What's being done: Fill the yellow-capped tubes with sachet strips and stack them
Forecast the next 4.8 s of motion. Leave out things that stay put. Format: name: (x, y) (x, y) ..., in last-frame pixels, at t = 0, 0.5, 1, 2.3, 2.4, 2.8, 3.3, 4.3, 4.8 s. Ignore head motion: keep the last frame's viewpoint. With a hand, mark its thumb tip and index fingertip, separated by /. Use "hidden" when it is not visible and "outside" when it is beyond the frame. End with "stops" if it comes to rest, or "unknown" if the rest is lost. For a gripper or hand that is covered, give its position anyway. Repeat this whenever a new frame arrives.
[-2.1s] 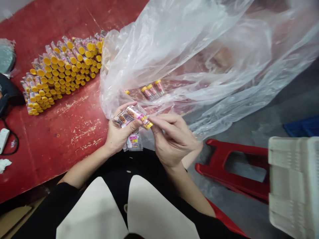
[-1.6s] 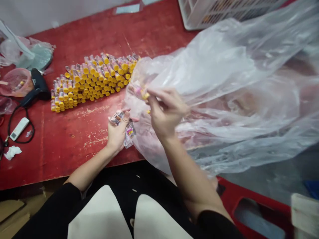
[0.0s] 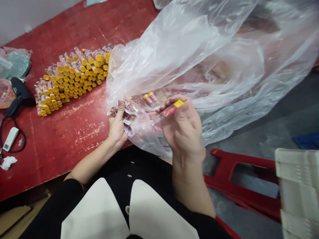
yellow-capped tube: (170, 110) (153, 119) (164, 114) (150, 126) (149, 126) (153, 124) (152, 122) (164, 123) (161, 122)
bunch of printed sachet strips: (124, 116) (130, 119) (129, 119) hidden hidden (128, 121) (130, 121) (131, 124) (132, 125)
left hand: (123, 97)/(125, 108) (132, 102)/(134, 108) (128, 101)/(135, 108) unknown
right hand: (173, 106)/(159, 100) (145, 112)/(144, 116) (163, 120)/(168, 108) (160, 131)/(159, 123) (159, 131)/(159, 123) (163, 129)/(163, 122) (159, 129)/(160, 124) (170, 124)/(170, 122) (170, 126)/(169, 121)

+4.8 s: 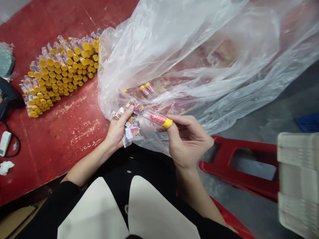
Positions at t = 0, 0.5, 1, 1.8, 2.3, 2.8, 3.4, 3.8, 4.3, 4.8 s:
yellow-capped tube: (157, 119) (146, 113) (123, 103) hidden hidden hidden hidden hidden hidden hidden
yellow-capped tube: (151, 89) (151, 89) (151, 89) (151, 89) (151, 89) (151, 89) (147, 91) (156, 105) (179, 110) (163, 118)
bunch of printed sachet strips: (127, 123) (131, 124) (116, 118) (94, 112) (121, 118) (128, 123) (116, 112) (125, 117) (130, 123) (127, 121)
left hand: (136, 105)/(135, 106) (146, 112)/(139, 98) (123, 104)/(118, 88) (97, 96)/(101, 95) (129, 100)/(127, 96) (138, 107)/(137, 106) (129, 96)/(125, 104) (136, 96)/(132, 106) (139, 99)/(135, 111) (142, 102)/(134, 108)
right hand: (168, 123)/(167, 117) (153, 122)/(155, 108) (134, 109)/(129, 102) (100, 117)/(111, 110) (141, 113)/(147, 104) (144, 116)/(151, 102) (142, 93)/(142, 90) (145, 103)/(145, 107) (184, 113)/(183, 102) (175, 125)/(175, 111)

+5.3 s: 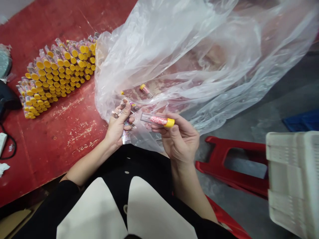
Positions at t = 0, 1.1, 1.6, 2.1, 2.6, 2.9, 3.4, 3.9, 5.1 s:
yellow-capped tube: (158, 120) (112, 103) (51, 59) hidden hidden hidden hidden hidden hidden
yellow-capped tube: (146, 90) (146, 90) (146, 90) (149, 86) (158, 100) (159, 104) (170, 110) (143, 118) (81, 98)
bunch of printed sachet strips: (123, 121) (103, 119) (71, 111) (116, 118) (121, 116) (123, 120) (127, 126) (122, 125) (76, 119)
left hand: (134, 101)/(129, 105) (111, 100)/(109, 92) (64, 96)/(71, 98) (124, 103)/(133, 103) (138, 106)/(135, 111) (138, 99)/(129, 111) (141, 103)/(133, 113) (137, 107)/(133, 111) (80, 99)/(77, 88)
right hand: (171, 126)/(168, 115) (119, 109)/(115, 103) (53, 63)/(53, 62) (142, 93)/(144, 91) (136, 110)/(140, 102) (143, 105)/(142, 102) (170, 116)/(176, 100) (152, 128)/(149, 117) (89, 103)/(80, 97)

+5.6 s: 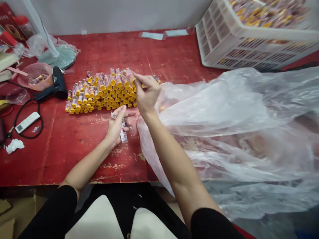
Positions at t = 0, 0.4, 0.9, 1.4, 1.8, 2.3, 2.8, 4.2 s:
yellow-capped tube: hidden hidden (165, 128) (206, 159) (226, 166) (221, 176) (214, 175) (93, 83)
bunch of printed sachet strips: (121, 127) (115, 137) (167, 149) (180, 152) (193, 161) (178, 160) (185, 167) (89, 133)
left hand: (126, 107)/(125, 106) (123, 124)/(122, 122) (189, 146)/(179, 144) (208, 149)/(190, 144) (221, 160)/(197, 152) (205, 150)/(189, 149) (225, 171)/(197, 157) (87, 118)/(91, 116)
right hand: (135, 83)/(130, 79) (216, 98)/(209, 89) (163, 127)/(163, 127) (206, 154)/(201, 149) (220, 161)/(215, 160) (222, 182)/(235, 174) (227, 195)/(240, 178) (95, 89)/(91, 92)

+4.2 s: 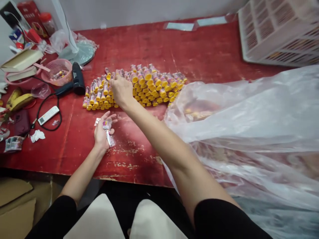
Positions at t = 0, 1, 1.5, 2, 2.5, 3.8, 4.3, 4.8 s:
yellow-capped tube: hidden hidden (279, 156) (218, 132) (306, 209) (184, 116) hidden hidden
bunch of printed sachet strips: (106, 129) (203, 120) (225, 154) (203, 149) (228, 168) (157, 137) (150, 131) (218, 159)
large clear plastic bag: (247, 139) (295, 147) (283, 144) stops
left hand: (106, 113)/(110, 111) (224, 121)/(214, 120) (257, 158)/(228, 153) (218, 145)/(195, 147) (260, 167)/(222, 164) (178, 109)/(168, 107) (154, 115)/(153, 104) (239, 152)/(221, 138)
right hand: (116, 83)/(111, 86) (250, 93)/(254, 88) (254, 166)/(251, 154) (218, 139)/(209, 135) (309, 220)/(313, 209) (193, 121)/(191, 112) (180, 103)/(173, 102) (245, 165)/(231, 162)

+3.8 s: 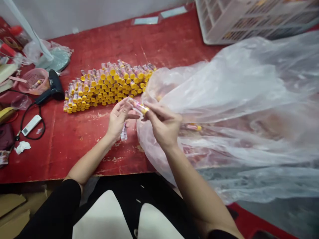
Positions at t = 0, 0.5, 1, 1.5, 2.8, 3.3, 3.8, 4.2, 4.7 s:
yellow-capped tube: (192, 127) (192, 127) (192, 127) (192, 127) (230, 175) (223, 180) (233, 188) (223, 184) (214, 167)
bunch of printed sachet strips: (124, 129) (119, 125) (172, 137) (177, 144) (188, 155) (185, 156) (182, 155) (187, 157) (193, 156)
left hand: (131, 101)/(130, 101) (119, 111)/(117, 101) (180, 128)/(172, 120) (199, 145)/(181, 143) (211, 143)/(187, 149) (208, 143)/(183, 150) (202, 140)/(181, 151) (209, 148)/(188, 154) (232, 178)/(212, 152)
right hand: (145, 110)/(142, 102) (132, 96)/(131, 96) (190, 138)/(183, 138) (206, 135)/(204, 133) (232, 184)/(242, 175) (220, 188)/(236, 181) (230, 194)/(243, 187) (216, 188)/(244, 186) (217, 182)/(236, 175)

